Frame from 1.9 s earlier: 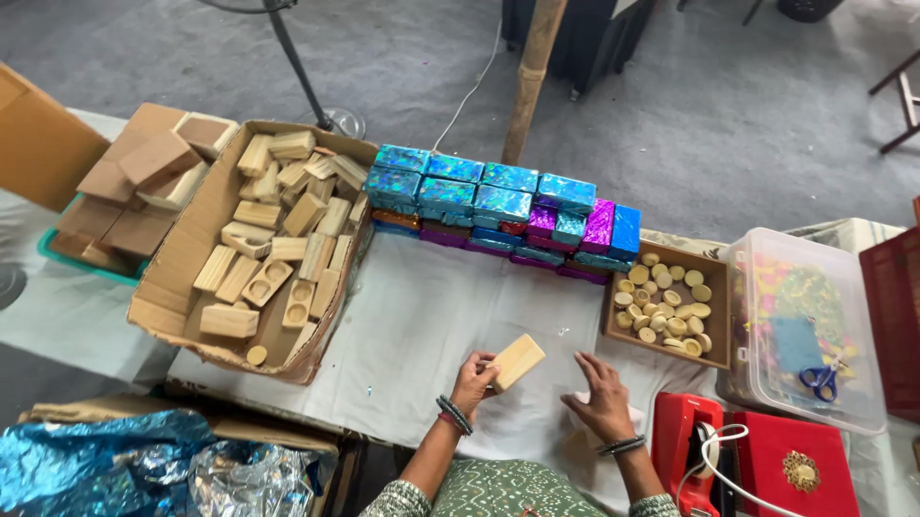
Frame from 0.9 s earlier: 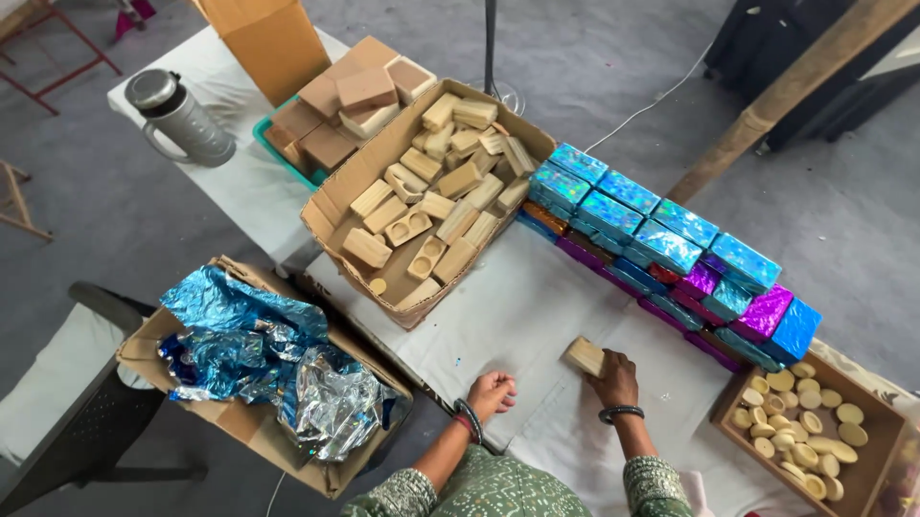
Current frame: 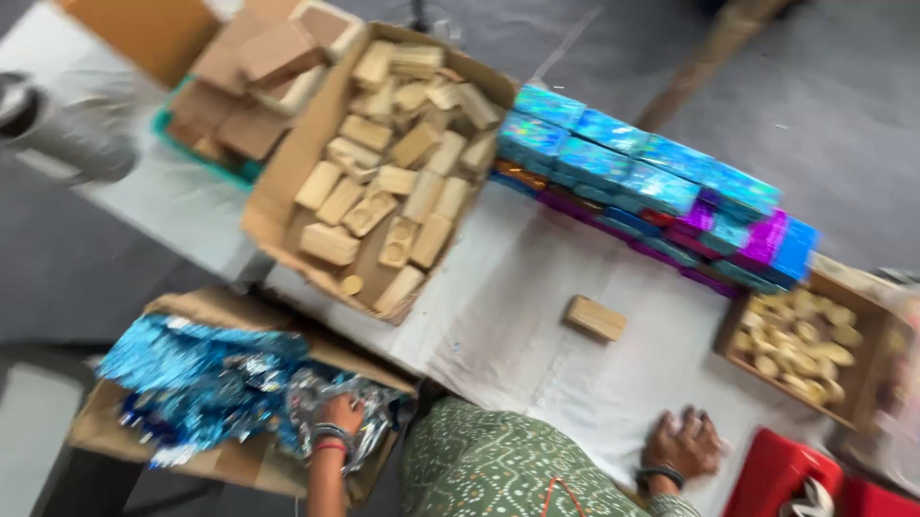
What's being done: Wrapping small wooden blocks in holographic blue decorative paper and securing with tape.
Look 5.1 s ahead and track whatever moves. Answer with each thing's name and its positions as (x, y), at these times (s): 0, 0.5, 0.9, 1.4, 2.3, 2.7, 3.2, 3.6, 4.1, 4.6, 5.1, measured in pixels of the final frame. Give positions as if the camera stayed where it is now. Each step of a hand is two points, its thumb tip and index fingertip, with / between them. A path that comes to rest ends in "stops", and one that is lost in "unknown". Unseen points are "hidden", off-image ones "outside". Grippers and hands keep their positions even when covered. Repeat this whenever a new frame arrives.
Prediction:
small rectangular wooden block: (595, 317) (595, 317) (595, 317) (595, 317) (595, 317) (595, 317) (595, 317) (595, 317) (595, 317) (645, 340) (707, 379)
blue and silver holographic wrapping sheet: (342, 409) (335, 401) (327, 406) (328, 408) (548, 336) (551, 326) (553, 332) (551, 309) (508, 338) (520, 298) (578, 290)
left hand: (364, 399)/(355, 400) (379, 390)/(358, 387) (356, 389)/(355, 388) (306, 367)/(309, 376) (487, 254)/(495, 258) (480, 251)/(481, 258) (472, 266)/(477, 270) (512, 317)/(491, 292) (476, 316)/(478, 307) (505, 298)/(507, 283) (539, 294)/(541, 279)
right hand: (670, 417)/(691, 414) (681, 416)/(695, 411) (675, 417)/(692, 412) (677, 414)/(693, 412) (576, 399)/(571, 385) (615, 379)/(611, 378) (636, 359)/(636, 358) (601, 359)/(605, 347) (572, 345)/(577, 325) (638, 359)/(665, 333) (643, 389)/(608, 379)

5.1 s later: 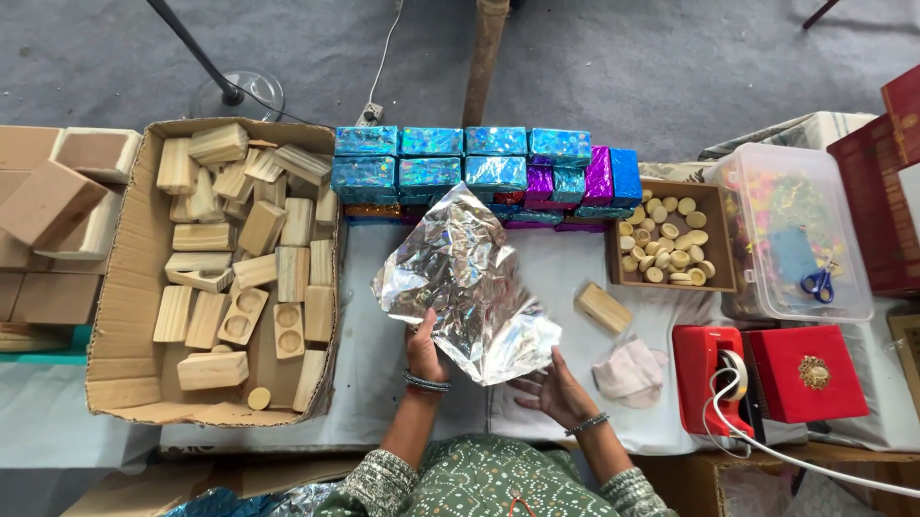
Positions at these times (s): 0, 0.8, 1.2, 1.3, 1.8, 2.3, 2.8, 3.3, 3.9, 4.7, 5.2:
blue and silver holographic wrapping sheet: (463, 287) (488, 326) (499, 321) stops
pale pink cloth: (630, 373) (630, 373) (630, 373) (626, 365) (591, 321) (490, 278) (446, 269) (469, 287) (490, 354) (492, 283) (436, 275)
left hand: (430, 310)/(426, 294) (414, 341)/(391, 331) (417, 348)/(400, 329) (417, 350)/(400, 330) (482, 373)/(480, 335) (481, 380)/(480, 344) (483, 382)/(477, 344) (481, 381)/(478, 343) (476, 380)/(474, 343) (440, 382)/(439, 352) (440, 384)/(440, 350)
right hand: (556, 346)/(526, 350) (550, 324)/(550, 321) (588, 341)/(606, 324) (599, 362)/(619, 344) (591, 335)/(599, 320) (491, 297)/(483, 274) (450, 294)/(439, 272) (465, 308)/(457, 290) (500, 378)/(487, 359) (483, 305)/(479, 283) (437, 294)/(428, 272)

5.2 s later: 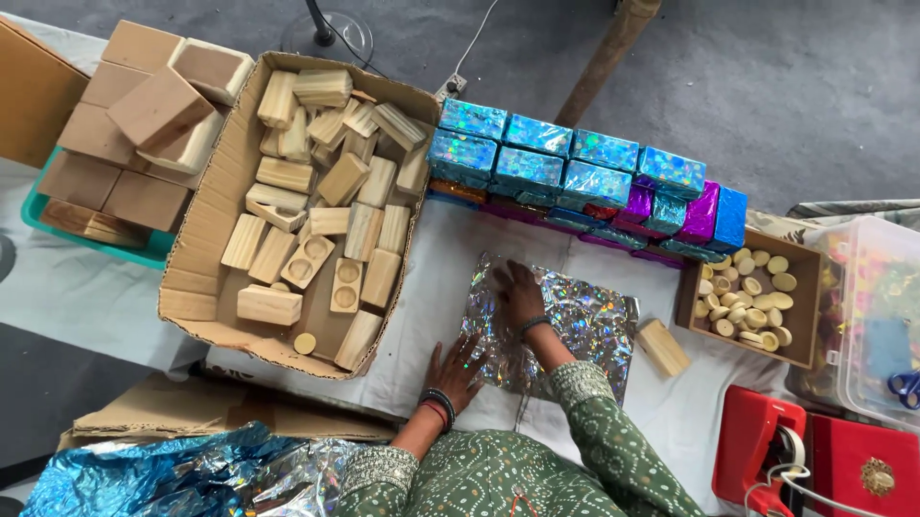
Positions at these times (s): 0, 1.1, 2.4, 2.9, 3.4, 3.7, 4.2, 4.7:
small rectangular wooden block: (663, 348) (663, 348) (663, 348) (663, 348) (663, 348) (663, 348) (661, 339) (556, 326)
pale pink cloth: (507, 276) (562, 338) (570, 323) (504, 285) (670, 367) (720, 401) stops
left hand: (481, 382)/(489, 350) (508, 361)/(514, 318) (498, 363)/(491, 312) (479, 367)/(471, 321) stops
right hand: (499, 293)/(495, 269) (527, 357)/(523, 332) (541, 354)/(538, 328) (483, 321)/(479, 298) (620, 408)/(625, 381) (641, 376)/(672, 358) (654, 358)/(677, 335) (560, 344)/(565, 308)

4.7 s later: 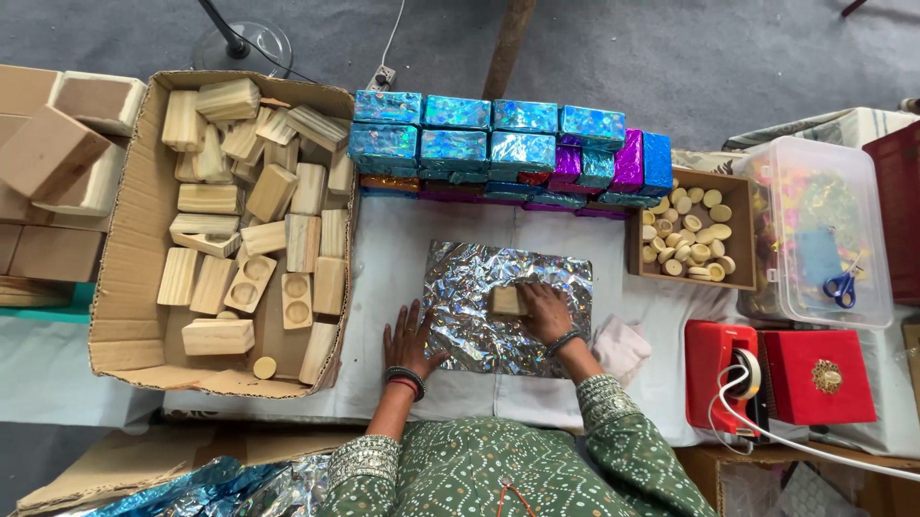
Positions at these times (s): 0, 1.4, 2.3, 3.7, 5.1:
left hand: (447, 356)/(429, 308) (447, 356)/(430, 310) (439, 362)/(447, 341) (445, 329)/(442, 314) (437, 315)/(436, 298)
right hand: (519, 319)/(518, 283) (524, 315)/(531, 279) (579, 348)/(601, 323) (579, 312)/(579, 307) (585, 327)/(587, 313)

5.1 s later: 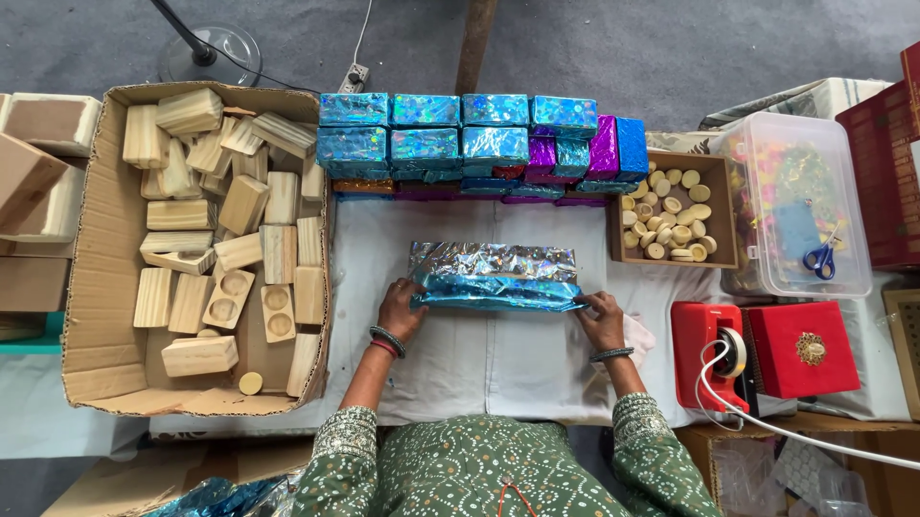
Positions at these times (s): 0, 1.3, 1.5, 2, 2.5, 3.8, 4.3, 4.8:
left hand: (425, 308)/(423, 291) (420, 311)/(419, 303) (442, 327)/(441, 286) (449, 310)/(450, 302) (437, 284)/(434, 270) (506, 327)/(508, 294) (501, 320)/(504, 287) (499, 323)/(504, 286)
right hand: (575, 309)/(576, 296) (529, 323)/(522, 300) (528, 316)/(525, 307) (544, 315)/(541, 305) (557, 291)/(560, 285) (564, 281)/(570, 283) (578, 280)/(580, 289) (521, 300)/(518, 274)

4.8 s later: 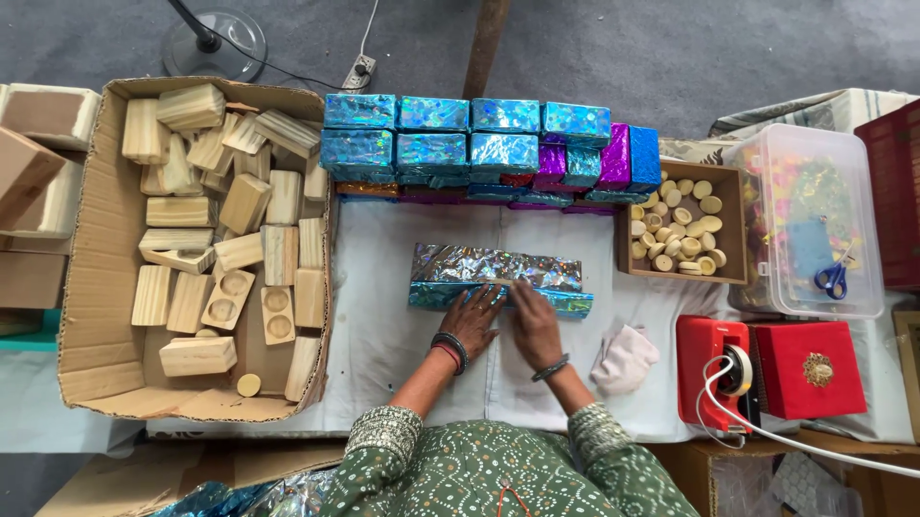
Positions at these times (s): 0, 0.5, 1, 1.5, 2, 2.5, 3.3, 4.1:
left hand: (498, 331)/(505, 295) (459, 314)/(456, 278) (493, 326)/(497, 289) (503, 329)/(504, 290) stops
right hand: (521, 310)/(519, 284) (503, 316)/(506, 285) (504, 315)/(508, 284) (507, 320)/(519, 282) (539, 289)/(546, 274) (565, 289)/(566, 285) (509, 261)/(510, 253) (503, 290)/(501, 284)

